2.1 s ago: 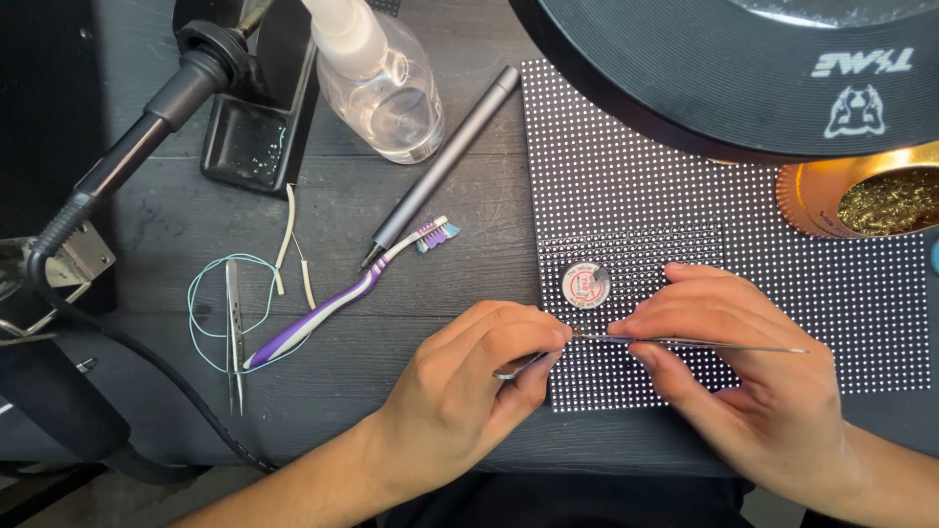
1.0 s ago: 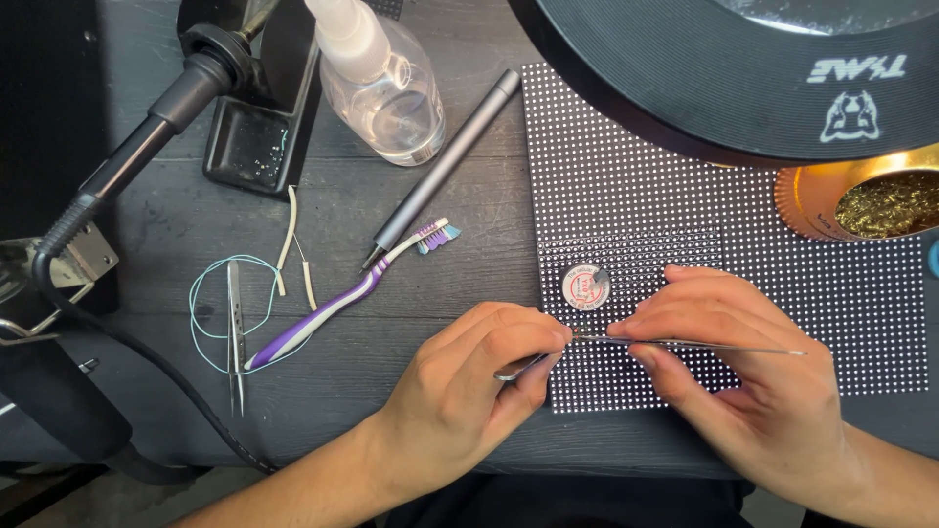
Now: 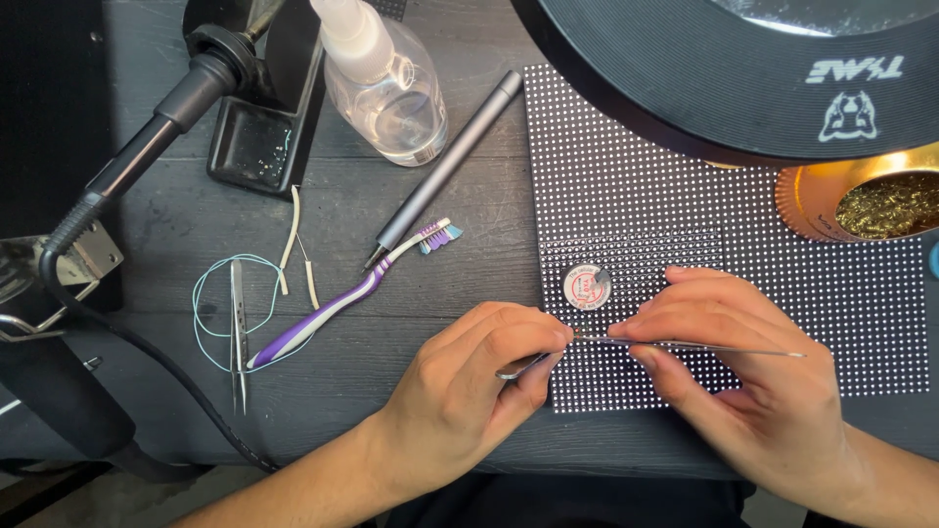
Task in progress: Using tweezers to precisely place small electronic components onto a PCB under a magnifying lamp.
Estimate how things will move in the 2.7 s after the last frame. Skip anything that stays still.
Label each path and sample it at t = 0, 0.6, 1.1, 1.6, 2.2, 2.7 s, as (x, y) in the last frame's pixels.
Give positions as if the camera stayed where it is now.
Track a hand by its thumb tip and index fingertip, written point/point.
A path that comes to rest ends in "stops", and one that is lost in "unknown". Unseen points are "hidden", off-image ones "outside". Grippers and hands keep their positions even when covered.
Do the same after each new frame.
silver tweezers with perforated grip: (690, 346) (686, 349) (689, 349) (689, 349) (690, 347) (712, 342)
right hand: (644, 356)/(631, 333) (641, 360)/(634, 339) (645, 359)/(633, 336) (641, 358)/(630, 335) (645, 359)/(631, 335) (658, 344)/(645, 319)

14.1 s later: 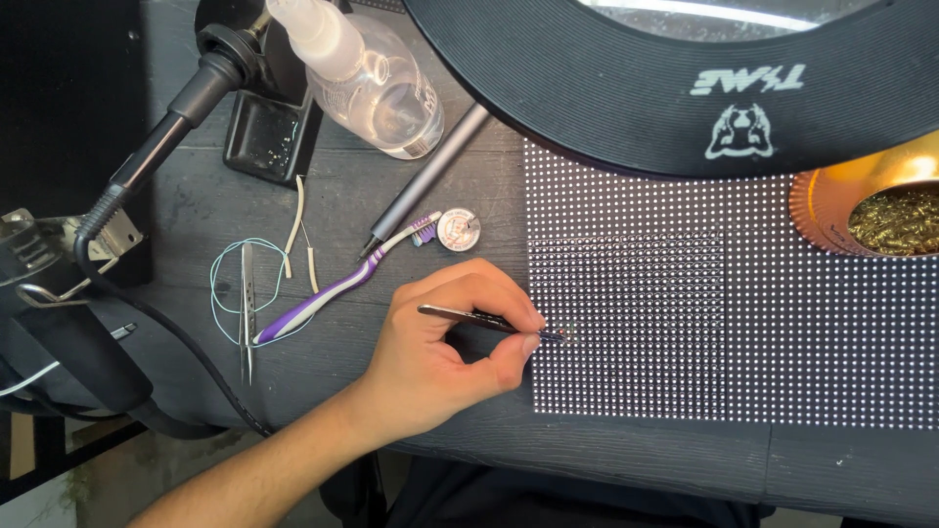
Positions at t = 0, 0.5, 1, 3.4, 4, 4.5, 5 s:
black curved-tip tweezers: (484, 320) (424, 277) (481, 267) (461, 259) stops
silver tweezers with perforated grip: hidden hidden (895, 496) outside (513, 505) (486, 482) (524, 428)
left hand: (531, 336)/(533, 331) (471, 303)/(490, 291) (475, 331)/(477, 303) (574, 509)/(588, 488) (554, 482)/(556, 469) (527, 452)/(534, 423) unknown

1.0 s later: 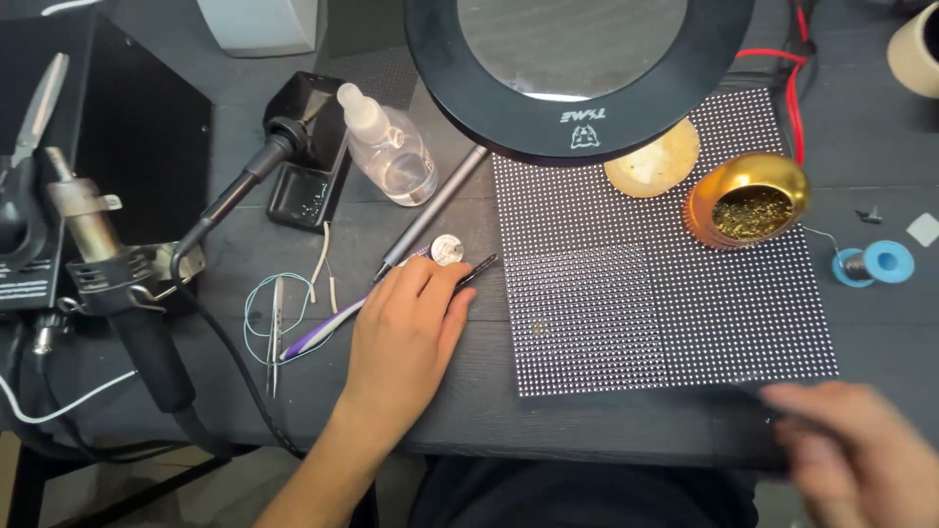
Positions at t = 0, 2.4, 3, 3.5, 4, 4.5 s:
silver tweezers with perforated grip: (778, 409) (501, 381) (494, 376) (475, 365) (500, 349) (520, 336)
left hand: (464, 292)/(465, 272) (530, 362)/(536, 344) (519, 360)/(518, 344) (500, 343)/(503, 320) unknown

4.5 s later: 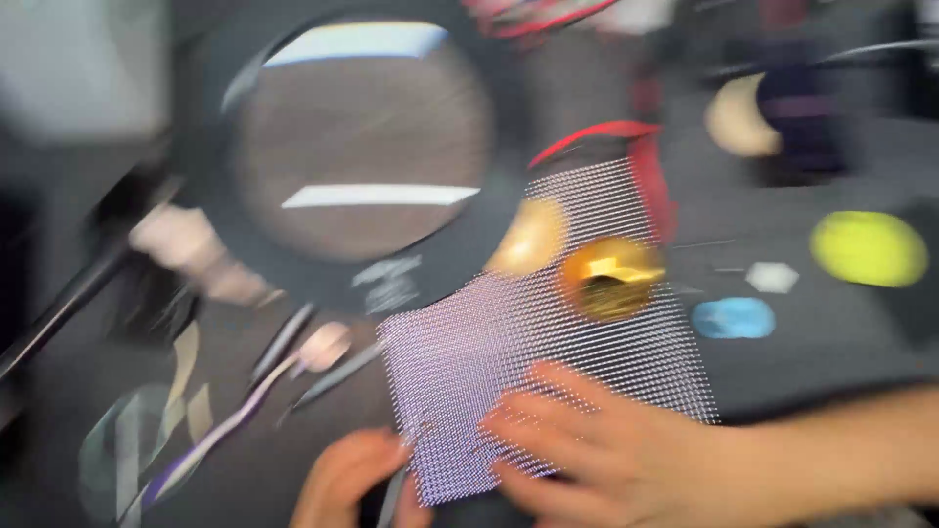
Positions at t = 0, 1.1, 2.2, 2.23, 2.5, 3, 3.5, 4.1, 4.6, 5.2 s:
silver tweezers with perforated grip: (399, 477) (395, 444) (408, 444) stops
left hand: (405, 480)/(398, 458) (391, 466)/(393, 466) (402, 462)/(404, 469) (402, 462)/(403, 470) (404, 458)/(407, 467) (404, 459)/(408, 467) (409, 462)/(408, 470) (409, 461)/(409, 468) (411, 462)/(411, 467) (416, 464)/(413, 466)
right hand: (532, 516)/(505, 475) (519, 439)/(459, 439) (506, 436)/(455, 432) (508, 432)/(455, 432) (520, 434)/(458, 433) (518, 430)/(460, 431) (509, 438)/(461, 428) (509, 435)/(460, 428) (508, 438)/(461, 428) (498, 443)/(459, 431)

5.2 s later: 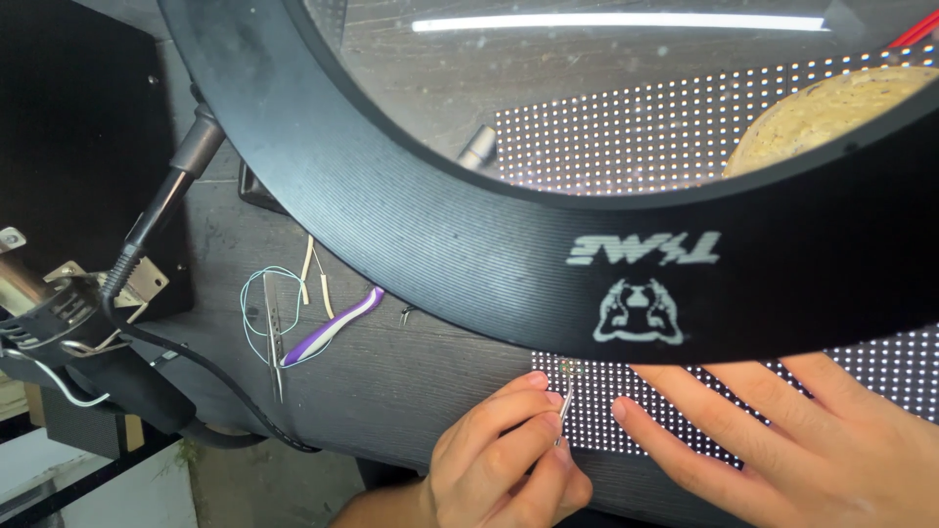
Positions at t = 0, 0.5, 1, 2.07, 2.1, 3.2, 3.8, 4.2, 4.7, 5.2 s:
silver tweezers with perforated grip: (563, 414) (563, 417) (561, 415) (568, 416) (568, 416) (571, 416) (578, 409) (577, 402) stops
left hand: (566, 449)/(560, 448) (567, 452)/(560, 453) (566, 446)/(560, 448) (573, 456)/(568, 454) (573, 457)/(568, 455) (581, 457)/(572, 454) (580, 467)/(570, 452) (596, 466)/(578, 450) (594, 456)/(583, 447) (589, 455)/(580, 454)
right hand: (687, 438)/(627, 403) (689, 441)/(624, 405) (690, 438)/(624, 405) (687, 448)/(627, 406) (687, 446)/(628, 405) (694, 446)/(633, 408) (709, 438)/(643, 408) stops

